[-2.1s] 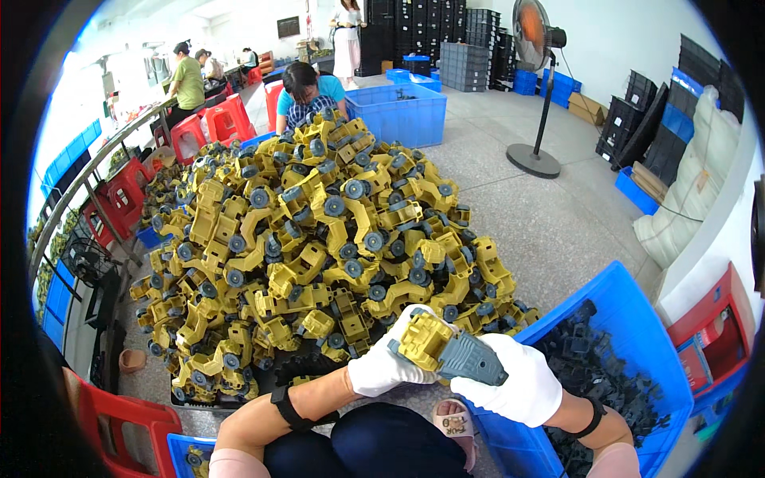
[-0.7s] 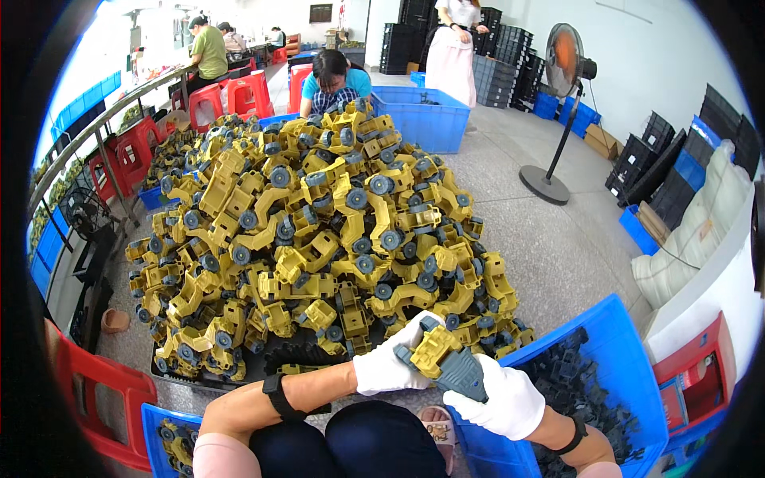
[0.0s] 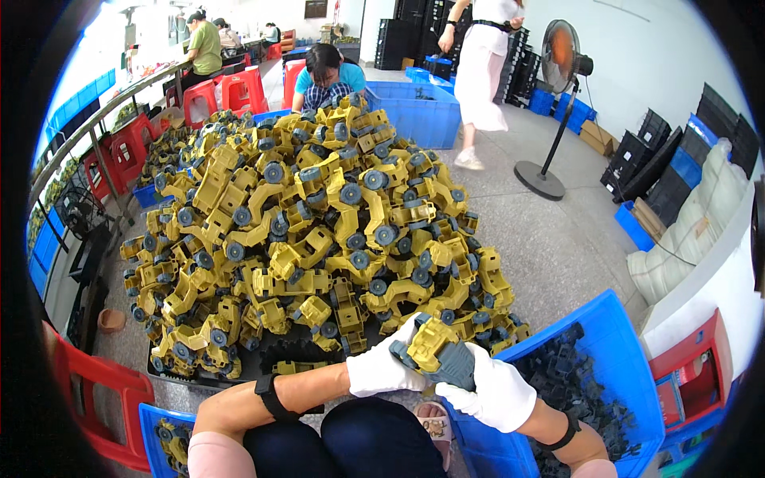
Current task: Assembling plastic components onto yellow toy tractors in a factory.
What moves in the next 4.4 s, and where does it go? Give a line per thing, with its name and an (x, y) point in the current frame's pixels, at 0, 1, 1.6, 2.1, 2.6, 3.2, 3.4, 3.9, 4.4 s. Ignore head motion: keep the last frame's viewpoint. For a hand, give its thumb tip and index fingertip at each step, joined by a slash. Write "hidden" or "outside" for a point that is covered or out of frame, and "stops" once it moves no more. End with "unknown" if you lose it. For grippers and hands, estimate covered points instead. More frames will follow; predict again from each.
yellow toy tractor body: (429, 344) (390, 318) outside outside (205, 476) hidden hidden hidden hidden
dark grey plastic tractor cover: (455, 364) (403, 289) outside outside (211, 476) hidden hidden hidden hidden
yellow toy tractor body: (323, 172) (323, 172) (323, 172) (323, 172) (323, 172) (323, 172) (323, 172) (312, 155) (334, 195)
left hand: (429, 382)/(440, 321) (395, 318)/(409, 296) outside outside (171, 454)/(158, 437) (316, 263)/(311, 239) (315, 196)/(302, 160) (299, 177)/(302, 162) (295, 222)/(294, 215)
right hand: (437, 393)/(466, 349) (411, 303)/(416, 255) (431, 338)/(420, 314) (416, 378)/(400, 354) (510, 400)/(502, 360) (601, 382)/(601, 370) (582, 380)/(581, 368) (562, 384)/(561, 375) (527, 378)/(529, 363)

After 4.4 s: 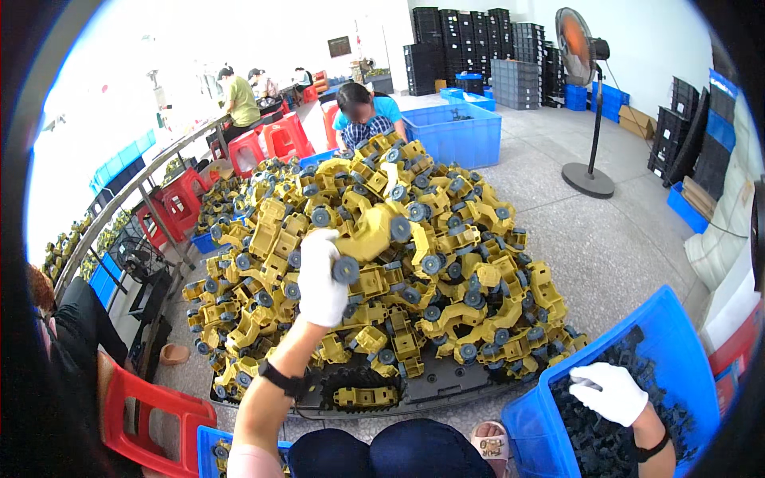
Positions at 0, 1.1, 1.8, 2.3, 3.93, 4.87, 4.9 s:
yellow toy tractor body: (368, 235) (515, 370) (472, 349) (503, 401) (470, 358) (465, 362) (465, 362)
dark grey plastic tractor cover: hidden hidden (614, 373) (594, 390) (502, 382) (493, 386) (493, 387)
left hand: (338, 263)/(334, 256) (473, 364)/(490, 356) (457, 351)/(451, 328) (490, 433)/(514, 377) (474, 350)/(486, 346) (479, 376)/(478, 346) (480, 376)/(480, 346)
right hand: (576, 393)/(579, 377) (490, 381)/(520, 325) (609, 372)/(620, 367) (591, 396)/(582, 392) (473, 407)/(507, 380) (470, 415)/(494, 387) (471, 414)/(492, 387)

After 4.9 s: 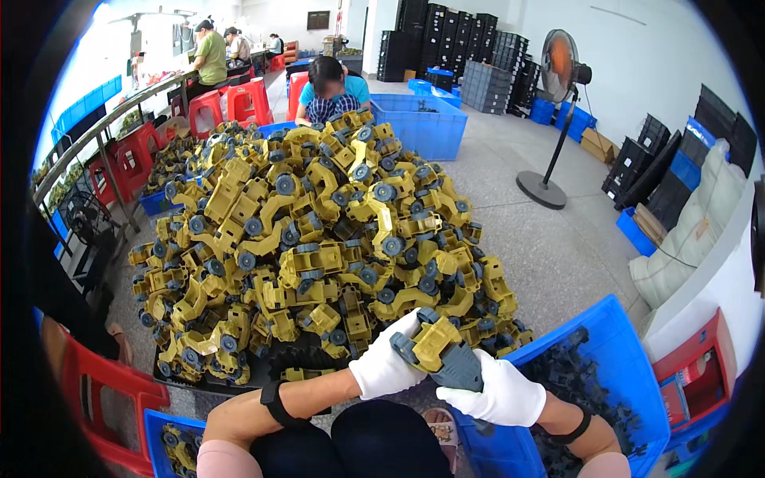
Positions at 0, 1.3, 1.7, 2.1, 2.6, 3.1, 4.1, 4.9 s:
yellow toy tractor body: (433, 343) (433, 342) (431, 339) (423, 322) (385, 308) (134, 421) outside hidden
dark grey plastic tractor cover: (460, 368) (453, 369) (448, 362) (442, 320) (403, 280) (122, 405) outside hidden
yellow toy tractor body: (313, 261) (313, 261) (313, 261) (313, 261) (313, 261) (313, 261) (313, 261) (337, 251)
left hand: (443, 359)/(444, 329) (439, 354)/(453, 335) (435, 370)/(454, 342) (438, 380)/(451, 349) (384, 319)/(403, 293) (118, 418)/(137, 388) (162, 468)/(142, 452) (329, 264)/(330, 233)
right hand: (442, 394)/(457, 369) (432, 394)/(478, 327) (430, 392)/(471, 322) (442, 337)/(455, 283) (431, 317)/(437, 273) (526, 308)/(508, 315) (511, 373)/(503, 364) (586, 384)/(580, 379)

